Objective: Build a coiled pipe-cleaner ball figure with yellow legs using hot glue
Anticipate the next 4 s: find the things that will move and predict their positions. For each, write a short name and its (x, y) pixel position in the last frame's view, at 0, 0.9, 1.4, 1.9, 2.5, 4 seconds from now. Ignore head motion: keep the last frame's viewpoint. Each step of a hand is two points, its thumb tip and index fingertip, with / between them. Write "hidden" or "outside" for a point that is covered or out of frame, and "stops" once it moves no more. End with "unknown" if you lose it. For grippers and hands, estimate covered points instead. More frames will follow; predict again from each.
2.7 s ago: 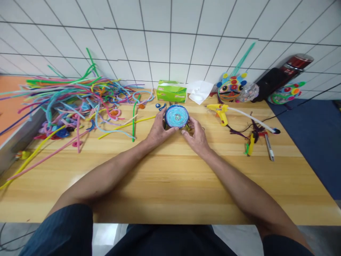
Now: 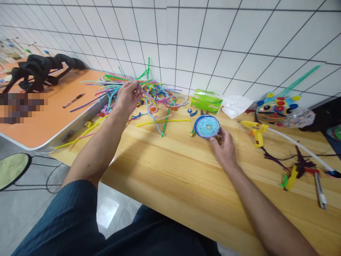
left hand: (136, 77)/(136, 84) (168, 127)/(172, 125) (164, 121)/(166, 116) (174, 118)/(176, 112) (116, 109)/(118, 110) (102, 94)/(101, 95)

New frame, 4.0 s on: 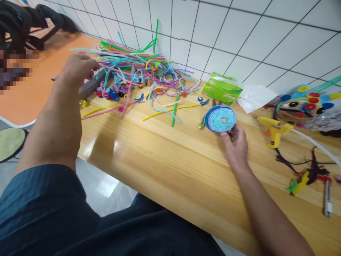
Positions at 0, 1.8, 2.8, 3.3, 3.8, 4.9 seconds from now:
long pink pipe cleaner: (115, 60) (137, 50) hidden hidden hidden hidden
left hand: (98, 67)/(97, 69) (109, 29)/(99, 31) (125, 80)/(124, 81) (120, 57)/(111, 65) (136, 68)/(130, 69) (134, 88)/(136, 86)

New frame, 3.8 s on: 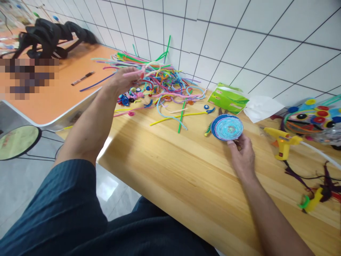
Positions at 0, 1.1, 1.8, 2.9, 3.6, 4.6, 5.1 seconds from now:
left hand: (148, 77)/(142, 77) (144, 95)/(146, 93) (137, 96)/(138, 95) (143, 94)/(143, 94) (132, 86)/(134, 88) (142, 99)/(137, 98) unknown

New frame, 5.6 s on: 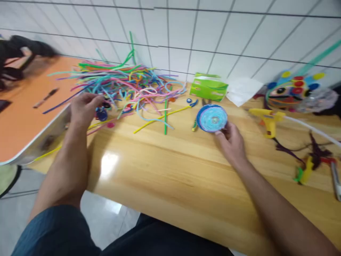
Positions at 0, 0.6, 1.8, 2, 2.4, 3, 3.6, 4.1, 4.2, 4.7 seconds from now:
tangled pile of colourful pipe cleaners: (125, 87) (125, 87) (123, 82) (123, 85) (123, 83) (122, 82) (121, 82) (121, 79) (120, 79) (116, 78)
left hand: (100, 99)/(101, 100) (87, 101)/(87, 107) (133, 105)/(134, 100) (126, 98)/(127, 94) (140, 91)/(143, 92) (139, 98)/(141, 95) (133, 101)/(134, 100) (115, 79)/(111, 81) (113, 75)/(108, 77) (106, 63)/(107, 74)

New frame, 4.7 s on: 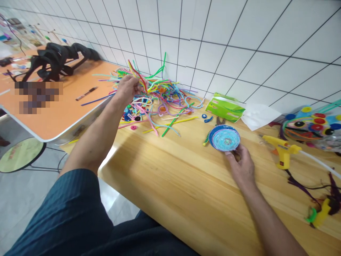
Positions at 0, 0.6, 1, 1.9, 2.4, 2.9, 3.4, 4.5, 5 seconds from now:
short yellow pipe cleaner: (133, 72) (138, 75) (164, 88) (193, 128) (194, 141) (192, 143) (198, 140) (194, 148) (188, 160)
short red and pale twisted pipe cleaner: (141, 78) (145, 88) (156, 96) (188, 121) (189, 129) (187, 134) (196, 136) (193, 130) (190, 139)
tangled pile of colourful pipe cleaners: (152, 93) (145, 97) stops
left hand: (142, 76)/(140, 83) (144, 82)/(141, 87) (162, 95)/(159, 97) (194, 135)/(185, 127) (195, 139)/(187, 143) (193, 137)/(185, 143) (197, 151)/(190, 151) (188, 138)/(189, 130) (191, 140)/(186, 146)
right hand: (225, 150)/(231, 143) (225, 150)/(231, 143) (238, 150)/(251, 140) (193, 139)/(196, 133) (189, 145)/(191, 148) (187, 146)/(190, 147) (191, 143)/(193, 148) (191, 147)/(191, 150) (183, 147)/(184, 155)

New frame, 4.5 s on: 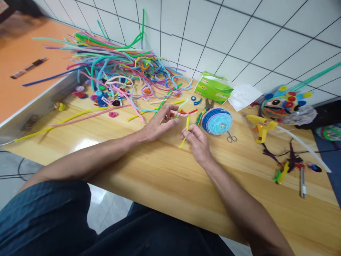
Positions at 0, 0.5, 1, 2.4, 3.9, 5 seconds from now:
short yellow pipe cleaner: (186, 132) (181, 145) (186, 135) (181, 129) (176, 131) (176, 131)
short red and pale twisted pipe cleaner: (184, 113) (182, 123) (179, 120) hidden hidden hidden
tangled pile of colourful pipe cleaners: (123, 68) (123, 68) (123, 68) (126, 66) (133, 68) (129, 68)
left hand: (180, 122)/(179, 113) (183, 124)/(177, 131) (181, 121)/(174, 127) (131, 71)/(131, 80) (155, 51)/(151, 57) (161, 90)/(161, 84)
right hand: (183, 131)/(183, 135) (175, 132)/(176, 141) (181, 127)/(179, 134) (181, 130)/(175, 135) (177, 134)/(171, 138) (175, 133)/(171, 138)

